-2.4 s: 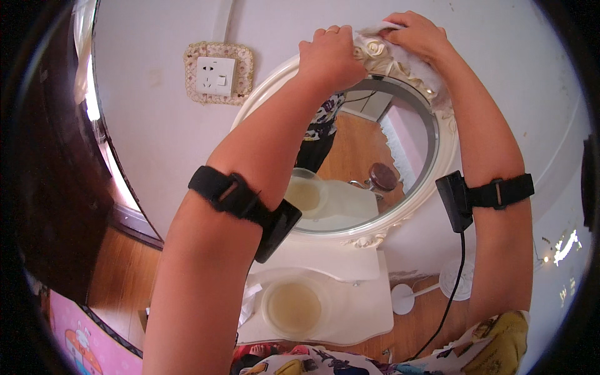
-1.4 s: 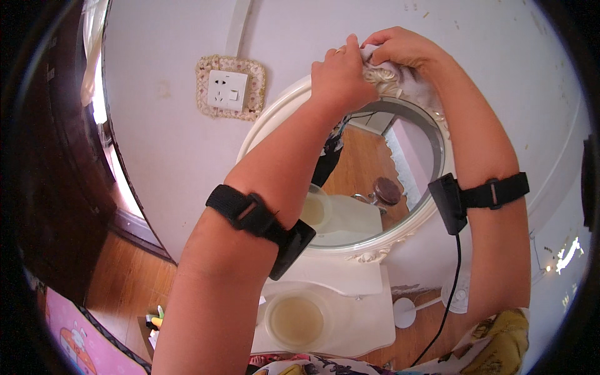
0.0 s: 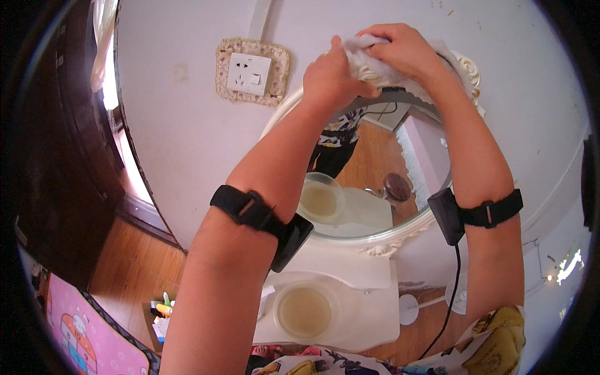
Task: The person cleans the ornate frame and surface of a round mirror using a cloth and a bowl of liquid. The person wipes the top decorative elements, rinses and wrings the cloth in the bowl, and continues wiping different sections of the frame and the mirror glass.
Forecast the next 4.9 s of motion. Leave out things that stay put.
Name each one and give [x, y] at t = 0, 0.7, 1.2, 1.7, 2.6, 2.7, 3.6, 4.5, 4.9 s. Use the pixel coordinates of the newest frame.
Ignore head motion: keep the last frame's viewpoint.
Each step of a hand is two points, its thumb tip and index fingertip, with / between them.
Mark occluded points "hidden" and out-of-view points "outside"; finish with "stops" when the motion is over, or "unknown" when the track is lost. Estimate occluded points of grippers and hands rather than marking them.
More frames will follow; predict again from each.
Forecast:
pale gray cleaning cloth: [377, 60] [415, 60] [391, 162] [357, 142] [341, 53] [339, 53] [314, 81] [345, 68] [312, 82]
left hand: [374, 97]/[335, 40] [361, 83]/[324, 33] [367, 123]/[349, 87] [340, 108]/[351, 100] [377, 55]/[372, 53] [373, 57]/[368, 54] [350, 82]/[343, 66] [370, 77]/[364, 58] [340, 81]/[338, 61]
right hand: [372, 46]/[360, 35] [373, 74]/[356, 58] [439, 131]/[430, 108] [472, 86]/[468, 66] [456, 52]/[463, 50] [455, 51]/[462, 49] [445, 56]/[453, 50] [445, 53]/[455, 48] [451, 53]/[459, 50]

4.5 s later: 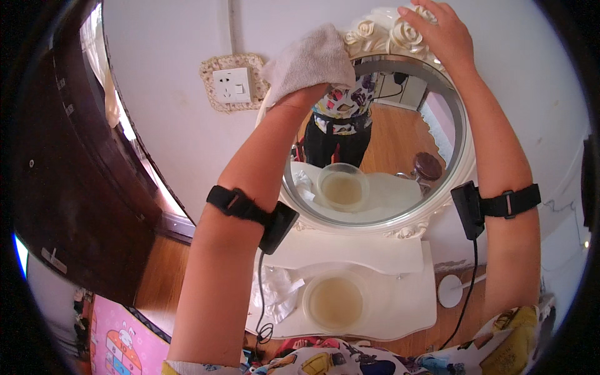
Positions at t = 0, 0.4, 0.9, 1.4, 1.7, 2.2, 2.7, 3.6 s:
pale gray cleaning cloth: [311, 62] [287, 83] [288, 67] [304, 52] [306, 56] [308, 47] [329, 52] [327, 52]
left hand: [338, 63]/[328, 46] [313, 75]/[307, 56] [310, 74]/[302, 59] [328, 75]/[322, 61] [338, 67]/[332, 57] [332, 49]/[331, 46] [364, 57]/[350, 43] [360, 57]/[347, 47]

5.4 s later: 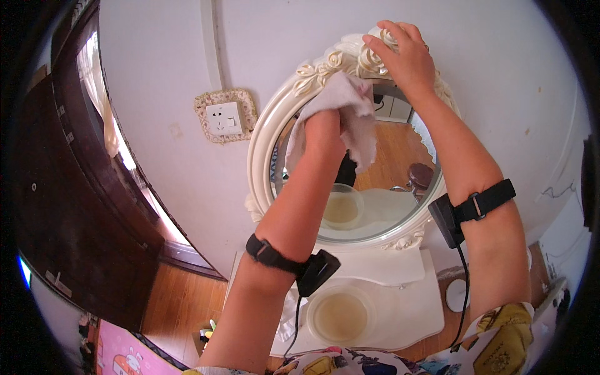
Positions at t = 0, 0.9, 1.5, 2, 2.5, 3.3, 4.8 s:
pale gray cleaning cloth: [345, 103] [352, 93] [348, 95] [353, 89] [331, 147] [348, 163] [335, 117]
left hand: [355, 98]/[352, 95] [338, 72]/[349, 64] [339, 77]/[347, 74] [336, 79]/[344, 72] [356, 151]/[352, 132] [365, 192]/[370, 174] [287, 70]/[292, 85]
right hand: [368, 39]/[384, 24] [369, 41]/[382, 28] [371, 40]/[384, 27] [372, 39]/[384, 27] [374, 42]/[387, 25] [392, 134]/[376, 120] [344, 70]/[354, 80]

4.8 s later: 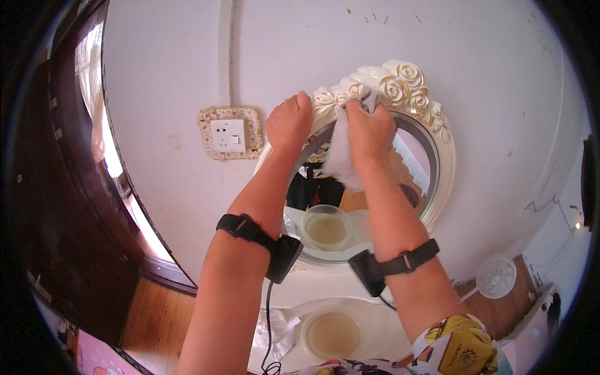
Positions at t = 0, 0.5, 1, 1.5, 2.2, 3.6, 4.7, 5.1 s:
pale gray cleaning cloth: [344, 142] [375, 94] [406, 95] [396, 84] [443, 95] [428, 118] [412, 125] [427, 167]
left hand: [301, 93]/[301, 108] [298, 93]/[297, 108] [297, 94]/[295, 109] [298, 94]/[296, 112] [297, 93]/[295, 109] [293, 94]/[287, 111] [402, 107]/[393, 64] [409, 73]/[394, 63]
right hand: [357, 99]/[363, 109] [381, 96]/[387, 87] [417, 96]/[419, 90] [382, 63]/[383, 58] [441, 75]/[438, 73] [432, 98]/[426, 100] [414, 100]/[413, 90] [435, 158]/[438, 150]

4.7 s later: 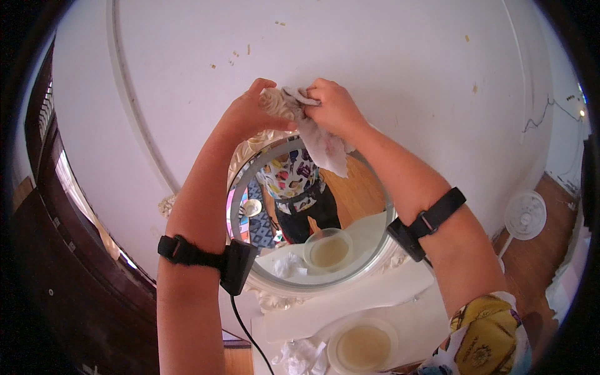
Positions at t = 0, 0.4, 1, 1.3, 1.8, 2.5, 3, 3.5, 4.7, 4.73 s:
pale gray cleaning cloth: [319, 135] [354, 169] [315, 130] [322, 140] [343, 129] [346, 128] [333, 132] [336, 139] [363, 181] [355, 182]
left hand: [292, 127]/[272, 88] [279, 91]/[270, 87] [278, 90]/[270, 85] [277, 89]/[268, 86] [278, 89]/[269, 86] [278, 86]/[270, 82] [278, 85]/[269, 81] [278, 85]/[267, 80] [277, 88]/[265, 83] [275, 89]/[263, 85]
right hand: [307, 109]/[303, 100] [359, 154]/[359, 143] [304, 103]/[303, 96] [310, 93]/[313, 95] [330, 100]/[322, 98] [337, 97]/[338, 94] [330, 117]/[339, 104] [329, 113]/[336, 100] [357, 143]/[349, 145] [353, 141]/[343, 145]

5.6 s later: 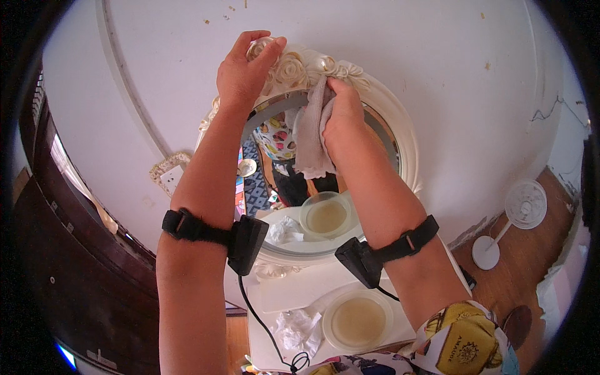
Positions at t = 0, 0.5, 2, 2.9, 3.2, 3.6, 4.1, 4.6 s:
pale gray cleaning cloth: [313, 129] [314, 128] [353, 98] [386, 159] [378, 141] [379, 105] [353, 182] [381, 156]
left hand: [282, 41]/[267, 38] [282, 43]/[266, 38] [278, 40]/[263, 34] [285, 35]/[267, 31] [288, 41]/[272, 34] [335, 105]/[319, 94] [333, 128]/[335, 124] [298, 58]/[285, 49]
right hand: [332, 77]/[321, 78] [336, 77]/[325, 78] [335, 71]/[340, 46] [388, 103]/[385, 115] [389, 80]/[373, 90] [412, 57]/[392, 58] [380, 152]/[379, 132] [364, 97]/[364, 86]

